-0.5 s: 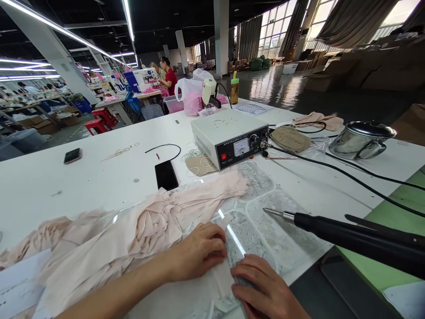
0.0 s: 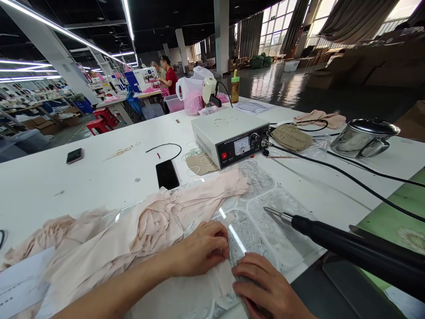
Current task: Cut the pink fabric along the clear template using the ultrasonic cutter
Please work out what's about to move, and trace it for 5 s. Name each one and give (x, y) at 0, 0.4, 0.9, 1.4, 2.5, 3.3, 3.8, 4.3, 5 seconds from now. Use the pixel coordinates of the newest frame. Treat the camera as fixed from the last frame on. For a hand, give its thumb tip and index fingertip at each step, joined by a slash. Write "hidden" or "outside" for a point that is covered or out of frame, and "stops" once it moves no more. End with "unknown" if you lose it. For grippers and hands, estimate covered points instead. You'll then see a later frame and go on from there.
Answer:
single pale pink fabric piece: (186, 293) (187, 292) (188, 292) (181, 295) (179, 295) (178, 289) (172, 291) stops
left hand: (222, 258)/(226, 262) (221, 256)/(224, 261) (222, 255)/(222, 263) (221, 253)/(220, 260) (223, 255)/(224, 259) (217, 247)/(217, 251) (217, 250)/(218, 254) (219, 251)/(218, 257) (214, 249)/(214, 257)
right hand: (249, 287)/(236, 293) (247, 286)/(236, 294) (234, 263)/(230, 268) (234, 263)/(229, 267) (232, 259)/(230, 263) (230, 256)/(231, 266) (226, 255)/(227, 260) (222, 254)/(224, 262) (228, 255)/(228, 259)

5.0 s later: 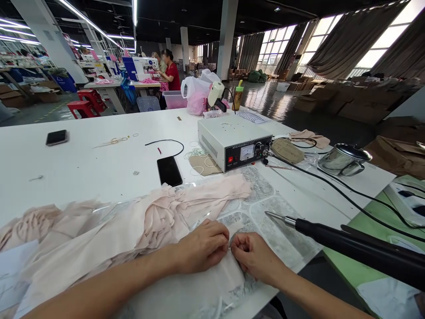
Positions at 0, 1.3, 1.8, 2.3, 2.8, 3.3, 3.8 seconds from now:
single pale pink fabric piece: (194, 285) (203, 277) (203, 277) (204, 278) (205, 278) (203, 279) (202, 279)
left hand: (224, 248)/(223, 255) (233, 240)/(231, 251) (231, 239)/(230, 249) (231, 237)/(231, 248) (233, 237)/(232, 247) (232, 237)/(232, 247) (229, 239)/(238, 245)
right hand: (235, 254)/(235, 258) (248, 271)/(245, 279) (245, 273)/(233, 255) (248, 271)/(236, 253) (250, 269)/(236, 252) (248, 268)/(234, 247) (247, 267)/(233, 250)

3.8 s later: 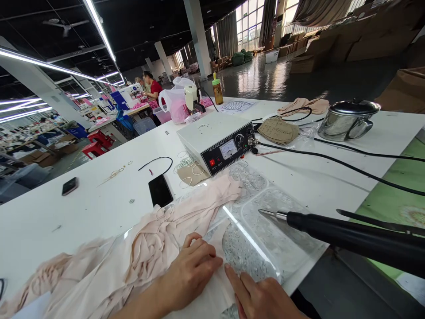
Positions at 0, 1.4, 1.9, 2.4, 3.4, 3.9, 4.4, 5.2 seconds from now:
black ultrasonic cutter handpiece: (352, 237) (347, 237) hidden hidden (263, 242) (262, 240) (264, 241) (290, 258)
single pale pink fabric piece: (196, 306) (192, 315) stops
left hand: (211, 259)/(223, 263) (216, 264)/(222, 265) (218, 267)/(224, 266) (216, 269)/(223, 270) (218, 270)/(222, 272) (217, 269)/(220, 272) (216, 267)/(221, 270) (210, 275)/(216, 277)
right hand: (242, 284)/(227, 265) (345, 235)/(357, 206) unknown

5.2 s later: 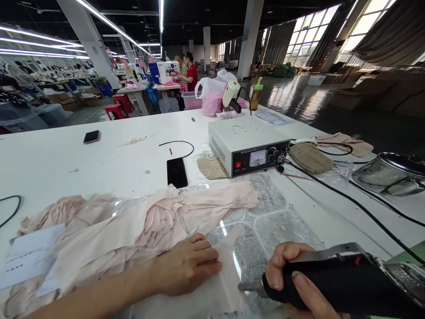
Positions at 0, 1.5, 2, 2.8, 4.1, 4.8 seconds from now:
black ultrasonic cutter handpiece: (329, 284) (335, 288) (339, 287) (343, 284) (336, 277) (337, 277)
left hand: (216, 266)/(221, 269) (233, 262)/(232, 267) (229, 259)/(229, 262) (232, 259)/(230, 262) (236, 256)/(230, 261) (237, 248)/(241, 258)
right hand: (296, 264)/(291, 260) (314, 274)/(303, 261) (312, 275)/(301, 262) (317, 267)/(308, 256) (293, 252)/(295, 252) (302, 258)/(299, 252)

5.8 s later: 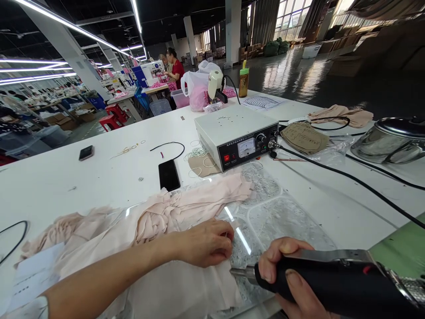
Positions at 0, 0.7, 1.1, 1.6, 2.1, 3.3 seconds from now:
right hand: (286, 262)/(284, 256) (287, 260)/(285, 254) (285, 260)/(284, 255) (285, 266)/(284, 260) (294, 265)/(289, 255) (292, 261)/(292, 258)

